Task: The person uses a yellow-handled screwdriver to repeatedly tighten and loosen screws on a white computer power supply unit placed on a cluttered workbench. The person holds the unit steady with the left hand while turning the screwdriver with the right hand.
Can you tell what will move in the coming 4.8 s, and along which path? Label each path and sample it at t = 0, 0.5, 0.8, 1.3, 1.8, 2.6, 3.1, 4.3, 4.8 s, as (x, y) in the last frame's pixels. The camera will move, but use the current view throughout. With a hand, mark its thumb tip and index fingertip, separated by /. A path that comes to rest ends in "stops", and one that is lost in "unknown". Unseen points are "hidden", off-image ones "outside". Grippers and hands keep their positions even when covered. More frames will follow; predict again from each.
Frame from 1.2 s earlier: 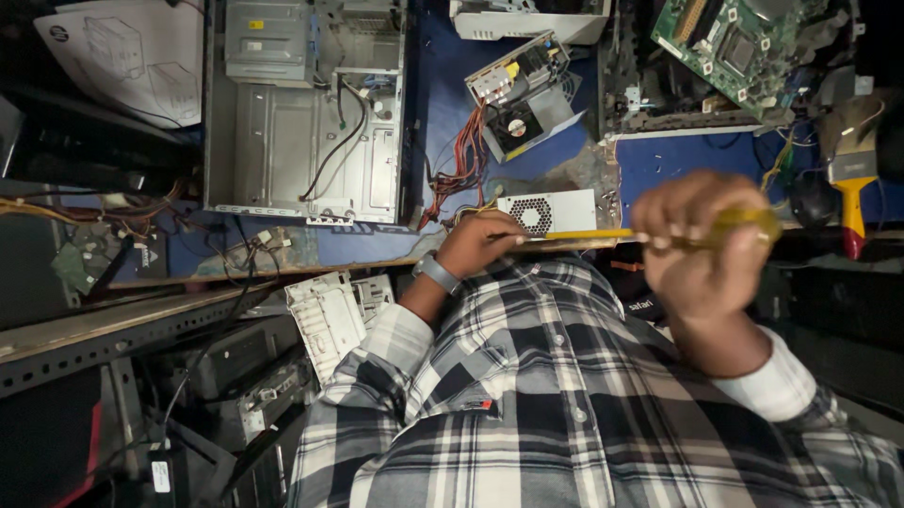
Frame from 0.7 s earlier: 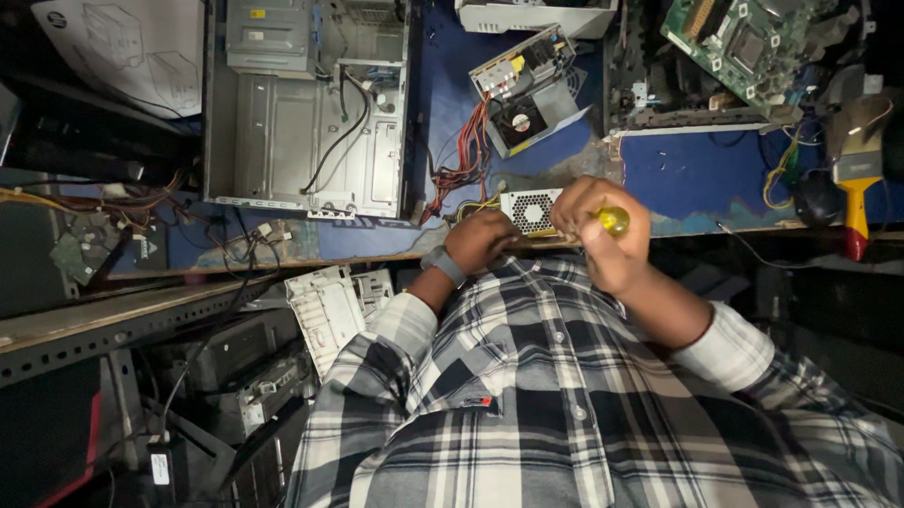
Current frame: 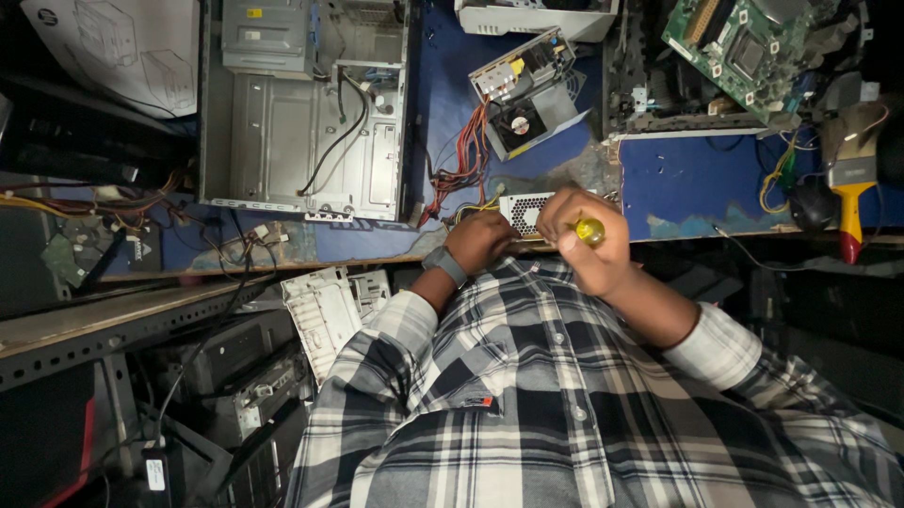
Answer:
yellow-handled screwdriver: (576, 233) (553, 234) (550, 244) (555, 225) (545, 228) (553, 222) (560, 223) (630, 220) (632, 176)
left hand: (512, 242)/(516, 236) (507, 234)/(514, 224) (505, 243)/(527, 213) (535, 238)/(544, 224) (531, 240)/(531, 229) (536, 240)/(545, 216) (536, 243)/(544, 223) (530, 232)/(525, 202) (503, 259)/(498, 243)
right hand: (562, 233)/(562, 238) (565, 243)/(541, 227) (541, 263)/(560, 235) (559, 250)/(553, 205) (552, 251)/(540, 215) (537, 235)/(567, 207) (533, 242)/(561, 207) (629, 219)/(635, 202) (636, 172)/(641, 161)

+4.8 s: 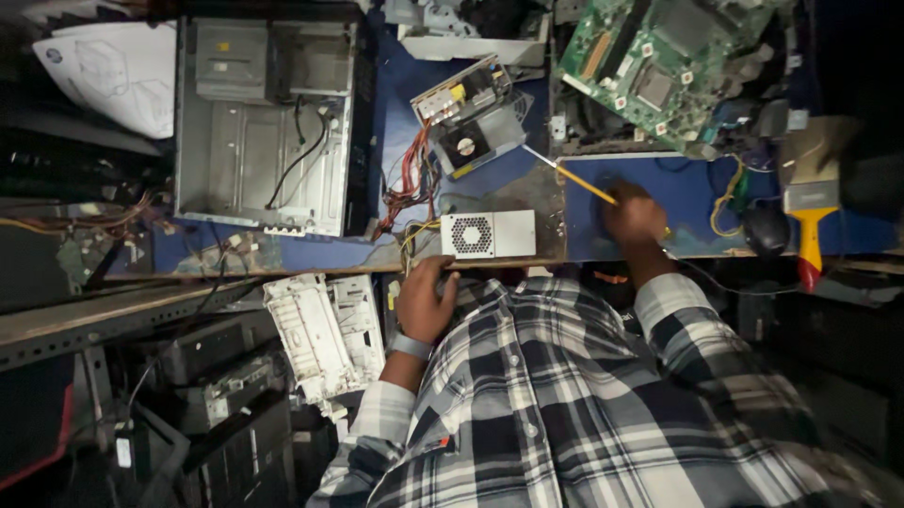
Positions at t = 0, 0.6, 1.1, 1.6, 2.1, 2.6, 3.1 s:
yellow-handled screwdriver: (599, 193) (562, 252) (547, 205) (535, 252) (531, 250) (548, 264) (543, 275)
left hand: (455, 274)/(450, 259) (505, 268)/(509, 255) (512, 262)/(518, 252) (419, 202)/(427, 195) (424, 201)/(432, 197) (426, 207)/(433, 201) (443, 219)/(455, 215)
right hand: (603, 190)/(608, 178) (548, 252)/(545, 240) (522, 257)/(519, 257) (556, 278)/(545, 258) (554, 276)/(543, 257) (572, 300)/(560, 274) (563, 299)/(560, 272)

